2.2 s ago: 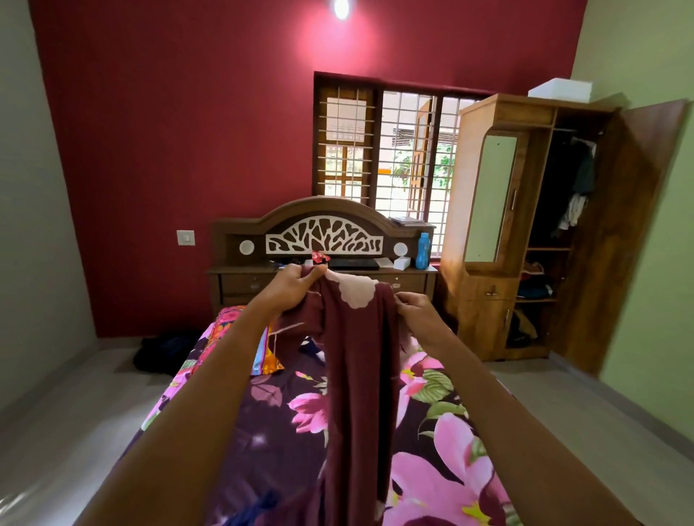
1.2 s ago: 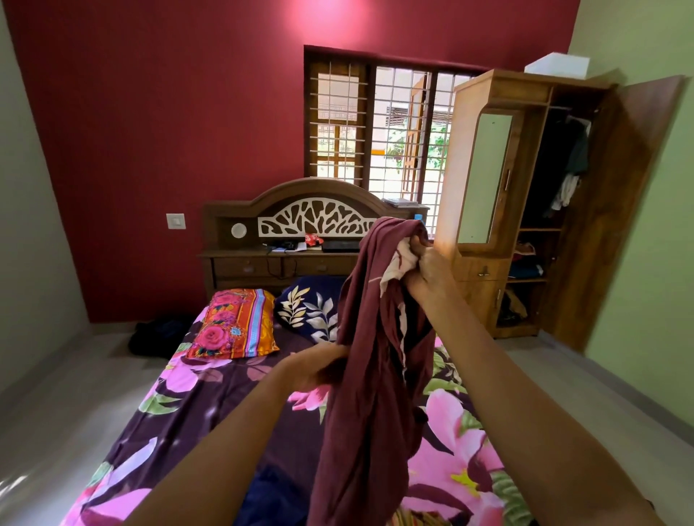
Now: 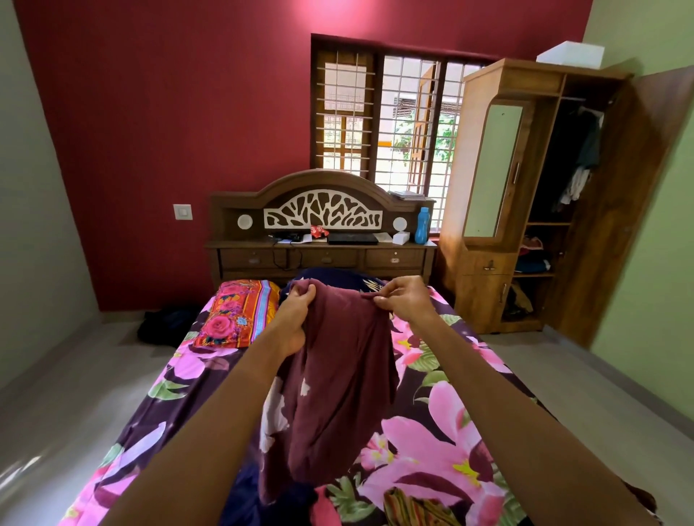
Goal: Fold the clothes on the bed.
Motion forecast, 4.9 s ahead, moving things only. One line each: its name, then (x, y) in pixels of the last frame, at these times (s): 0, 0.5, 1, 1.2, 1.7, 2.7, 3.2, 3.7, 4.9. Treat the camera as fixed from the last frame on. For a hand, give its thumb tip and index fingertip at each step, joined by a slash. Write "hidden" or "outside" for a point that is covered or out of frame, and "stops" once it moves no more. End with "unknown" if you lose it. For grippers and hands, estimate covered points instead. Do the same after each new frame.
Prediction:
maroon garment with white flowers: (331, 385) (362, 399) (364, 378) (353, 372) (341, 390) (340, 395) (346, 362) (362, 363) (349, 407)
left hand: (311, 286)/(316, 284) (308, 299)/(304, 316) (322, 289)/(322, 296) (327, 260)/(338, 265) (331, 335)/(329, 288) (327, 293)/(322, 283) (287, 326)/(306, 359) (324, 390)/(331, 410) (278, 288)/(290, 289)
right hand: (378, 299)/(382, 296) (394, 253)/(395, 240) (374, 255)/(378, 233) (364, 298)/(370, 255) (349, 279)/(347, 280) (363, 286)/(355, 288) (380, 255)/(368, 257) (402, 248)/(395, 252) (453, 299)/(443, 295)

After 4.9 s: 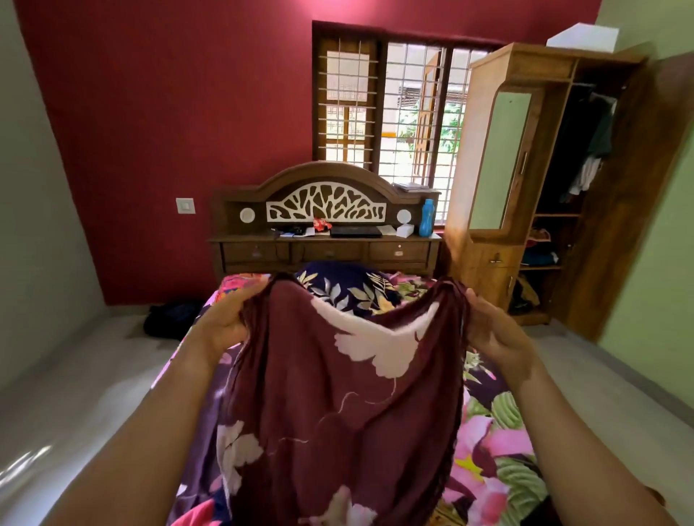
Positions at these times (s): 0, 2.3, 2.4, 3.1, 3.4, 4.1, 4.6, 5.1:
maroon garment with white flowers: (345, 407) (378, 355) (373, 352) (339, 364) (338, 370) (353, 374) (397, 392) (403, 379)
left hand: (273, 283)/(285, 285) (361, 223)/(372, 227) (357, 220)/(369, 224) (326, 212)/(339, 217) (304, 226)/(315, 228) (296, 241)/(304, 243) (396, 287)/(392, 255) (375, 334)/(372, 317)
right hand: (455, 295)/(444, 291) (373, 243)/(384, 225) (385, 257)/(401, 231) (391, 321)/(374, 303) (405, 329)/(399, 329) (431, 259)/(431, 246) (377, 261)/(370, 258) (447, 245)/(442, 241)

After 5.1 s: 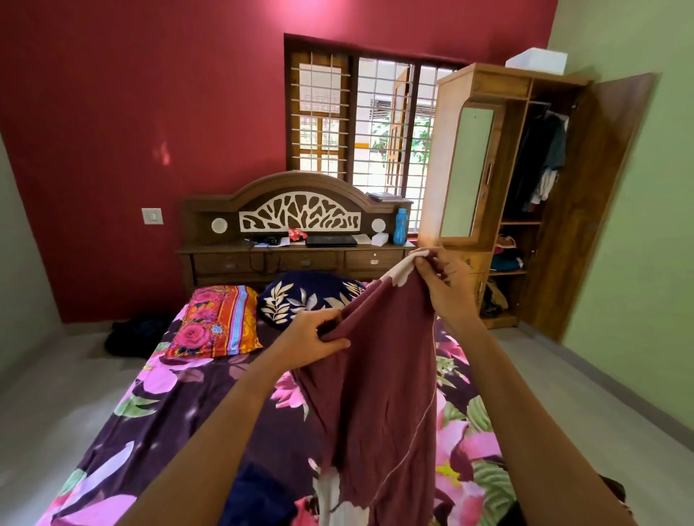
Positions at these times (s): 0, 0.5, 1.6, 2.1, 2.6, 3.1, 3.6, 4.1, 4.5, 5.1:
maroon garment with white flowers: (380, 390) (359, 393) (257, 456) outside outside outside (83, 372) (90, 496) (70, 502) outside
left hand: (351, 347)/(348, 329) (306, 303)/(302, 290) (121, 369)/(119, 370) outside outside outside (9, 422)/(7, 417) outside outside outside
right hand: (418, 257)/(413, 253) (443, 265)/(439, 262) (326, 320)/(319, 326) (76, 402)/(72, 400) outside (107, 308)/(108, 315) (139, 400)/(134, 401) outside outside outside

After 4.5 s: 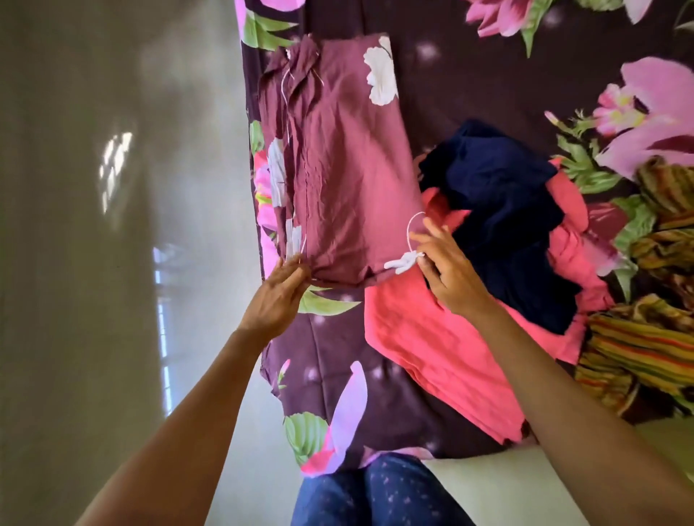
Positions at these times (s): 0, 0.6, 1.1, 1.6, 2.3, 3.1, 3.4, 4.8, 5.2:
maroon garment with white flowers: (342, 163) (343, 210) (342, 197) (342, 196) (348, 205) (347, 208) (344, 208) (341, 183) (337, 181)
left hand: (309, 277)/(307, 276) (296, 287)/(296, 284) (333, 272)/(323, 256) (319, 287)/(335, 249) (323, 214)/(325, 188) (309, 220)/(291, 227) (297, 231)/(299, 250) (326, 193)/(311, 186) (366, 185)/(314, 197)
right hand: (418, 251)/(415, 252) (428, 248)/(430, 256) (390, 272)/(393, 253) (409, 270)/(387, 249) (409, 195)/(395, 177) (363, 260)/(371, 232) (364, 274)/(361, 227) (354, 168)/(361, 169) (329, 153)/(332, 138)

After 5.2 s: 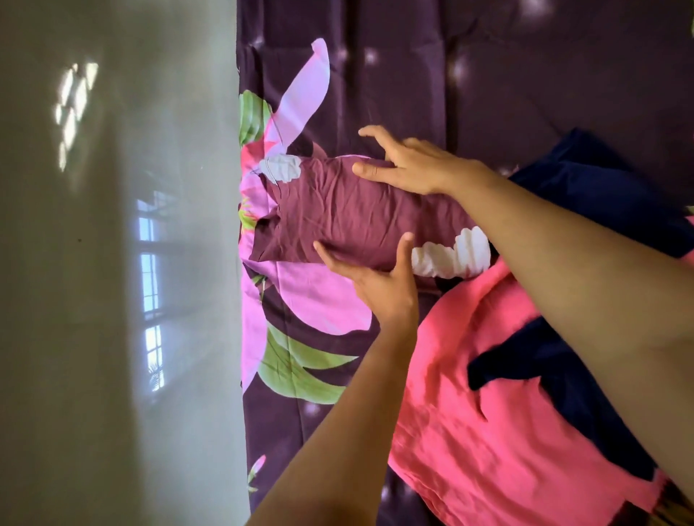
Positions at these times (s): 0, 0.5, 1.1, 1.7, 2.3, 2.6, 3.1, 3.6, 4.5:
maroon garment with white flowers: (363, 215) (344, 258) hidden hidden hidden hidden hidden hidden outside
left hand: (409, 233)/(325, 237) (360, 259)/(304, 217) (404, 423)/(353, 306) unknown
right hand: (357, 170)/(364, 137) (346, 238)/(355, 178) (419, 376)/(465, 278) unknown

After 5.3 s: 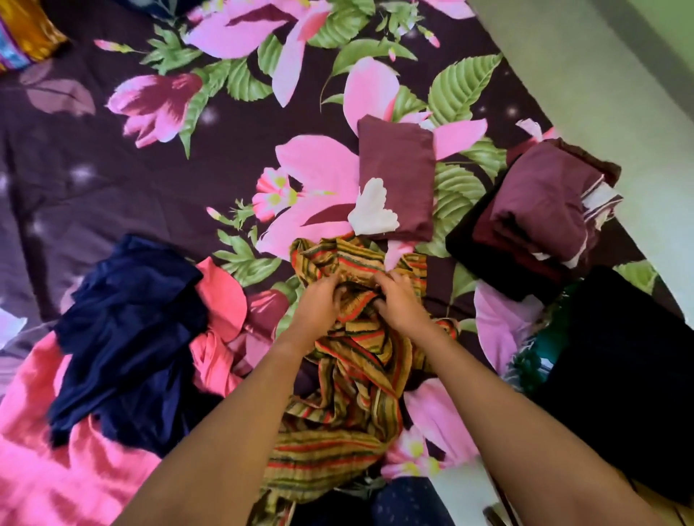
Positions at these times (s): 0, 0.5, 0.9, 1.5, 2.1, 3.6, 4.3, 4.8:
mustard and red striped pants: (349, 358) outside hidden hidden hidden hidden hidden hidden
left hand: (340, 283)/(340, 283) (256, 194)/(269, 111) unknown
right hand: (377, 296)/(370, 277) (306, 139)/(313, 119) unknown

